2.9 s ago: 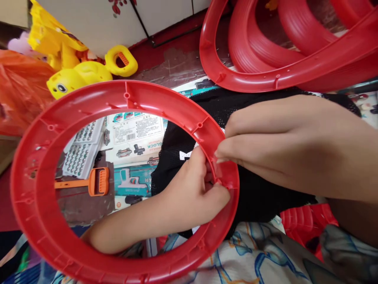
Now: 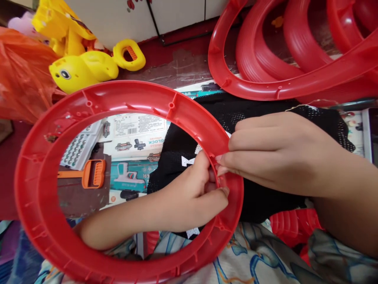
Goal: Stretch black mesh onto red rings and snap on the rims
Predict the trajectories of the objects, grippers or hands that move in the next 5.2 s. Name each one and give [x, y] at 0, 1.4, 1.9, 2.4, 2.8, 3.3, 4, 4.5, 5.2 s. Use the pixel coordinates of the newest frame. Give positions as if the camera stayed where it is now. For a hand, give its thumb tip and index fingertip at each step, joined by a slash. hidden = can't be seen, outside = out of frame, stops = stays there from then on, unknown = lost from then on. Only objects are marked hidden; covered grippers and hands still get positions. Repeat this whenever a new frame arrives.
red plastic ring: [129, 184] [148, 190] [124, 182] [128, 180] [121, 180] [136, 187] [102, 179] [116, 178] [125, 186]
thin light-string wire: [217, 166] [220, 160] [221, 155] [227, 178] [224, 175] [223, 166] [220, 165] [223, 164] [223, 173]
left hand: [227, 191]/[225, 169] [243, 198]/[233, 172] [231, 171]/[228, 151] [228, 213]/[225, 198] [243, 214]/[231, 214] [229, 183]/[229, 163] [221, 190]/[221, 168] [235, 212]/[237, 166] [235, 185]/[230, 175]
right hand: [227, 153]/[234, 163] [228, 147]/[225, 156] [226, 145]/[226, 145] [235, 163]/[231, 173] [233, 172]/[234, 176] [236, 154]/[242, 153] [237, 160]/[230, 160] [231, 152]/[233, 158] [229, 157]/[231, 160]

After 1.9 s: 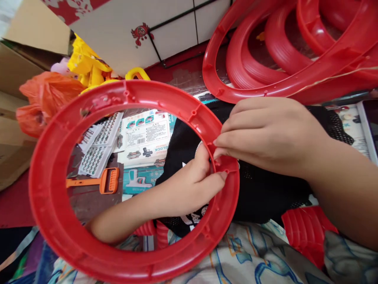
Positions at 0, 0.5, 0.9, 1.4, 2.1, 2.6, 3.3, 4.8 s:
red plastic ring: [134, 181] [137, 182] [132, 178] [144, 186] [117, 181] [128, 179] [135, 185] [145, 179]
thin light-string wire: [214, 154] [220, 173] [216, 170] [215, 163] [212, 161] [215, 160] [216, 168] hidden
left hand: [226, 170]/[224, 152] [227, 209]/[225, 197] [237, 204]/[227, 206] [226, 180]/[225, 162] [221, 189]/[219, 168] [232, 206]/[232, 164] [230, 182]/[225, 172] [228, 184]/[222, 167]
right hand: [216, 144]/[220, 146] [223, 158]/[225, 169] [220, 165]/[227, 172] [222, 150]/[233, 151] [222, 154]/[223, 158] [218, 149]/[225, 156] [217, 153]/[224, 158] unknown

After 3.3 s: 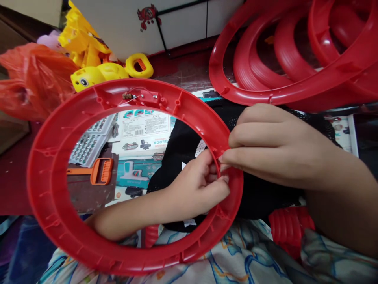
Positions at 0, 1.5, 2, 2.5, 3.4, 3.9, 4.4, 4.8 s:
red plastic ring: [135, 177] [147, 172] [153, 170] [149, 173] [138, 166] [135, 163] [125, 174] [126, 181]
thin light-string wire: [220, 166] hidden [215, 168] [215, 167] [215, 166] [216, 164] [212, 166] [212, 171]
left hand: [231, 179]/[228, 170] [228, 182]/[224, 164] [225, 177]/[224, 156] [227, 175]/[223, 157] [230, 180]/[223, 153] [230, 176]/[225, 152] [227, 183]/[230, 161] [228, 189]/[234, 164]

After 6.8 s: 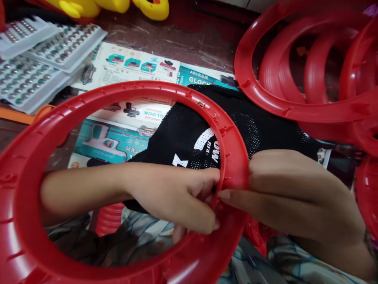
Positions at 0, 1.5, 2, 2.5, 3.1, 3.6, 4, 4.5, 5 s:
red plastic ring: [121, 188] [135, 183] [142, 179] [152, 168] [141, 152] [115, 135] [70, 61] [28, 96] [64, 105]
thin light-string wire: [221, 194] [213, 188] [216, 197] [220, 206] [234, 174] [224, 160] [223, 146] [210, 131] [217, 138]
left hand: [219, 235]/[236, 216] [205, 221]/[219, 210] [199, 240]/[219, 223] [199, 245]/[221, 226] [252, 176]/[229, 199] [227, 182]/[226, 191] [216, 168]/[215, 174] [214, 144]/[210, 120] [205, 157]/[210, 131]

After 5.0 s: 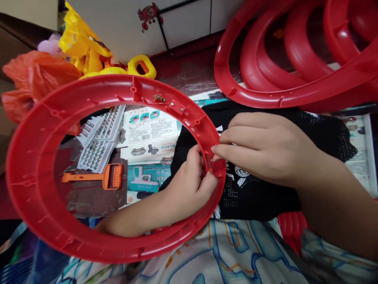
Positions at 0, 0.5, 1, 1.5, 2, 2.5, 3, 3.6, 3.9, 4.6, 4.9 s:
red plastic ring: [116, 169] [124, 168] [132, 172] [139, 175] [142, 179] [143, 181] [143, 183] [140, 184] [144, 184] [126, 184] [124, 186]
thin light-string wire: [212, 155] [214, 158] [219, 152] [217, 153] [214, 151] [213, 154] [213, 147] [218, 145] [218, 145] [227, 157] [218, 160]
left hand: [213, 170]/[210, 147] [224, 187]/[222, 163] unknown
right hand: [218, 149]/[222, 153] [221, 148]/[220, 156] [221, 143]/[229, 144] [223, 139]/[220, 150] [216, 138]/[219, 137] [218, 141]/[214, 146] [216, 144]/[224, 147] [222, 139]/[219, 142] [227, 138]/[222, 142] [236, 148]/[231, 156] [230, 156]/[221, 161]

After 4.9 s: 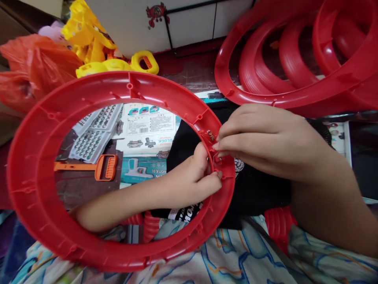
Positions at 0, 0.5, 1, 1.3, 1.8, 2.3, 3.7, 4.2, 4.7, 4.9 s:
red plastic ring: [121, 171] [118, 172] [130, 177] [138, 175] [135, 170] [130, 168] [130, 169] [129, 172] [130, 175] [131, 174]
thin light-string wire: [215, 148] [210, 156] [213, 169] [216, 165] [211, 160] [216, 159] [208, 156] [209, 160] [210, 165] [210, 155]
left hand: [219, 174]/[221, 151] [220, 177]/[221, 155] [225, 189]/[227, 171] [227, 179]/[224, 175] [224, 166]/[220, 169] [224, 163]/[226, 165] [221, 165]/[222, 166] [224, 173]/[219, 166] [222, 183]/[223, 162] [223, 184]/[222, 165]
right hand: [226, 144]/[218, 150] [221, 156]/[218, 163] [209, 166]/[219, 167] [205, 170]/[218, 161] [208, 153]/[223, 159] [228, 166]/[221, 162] [212, 159]/[207, 158] [212, 159]/[211, 162] [221, 164]/[215, 166] [226, 173]/[225, 178]

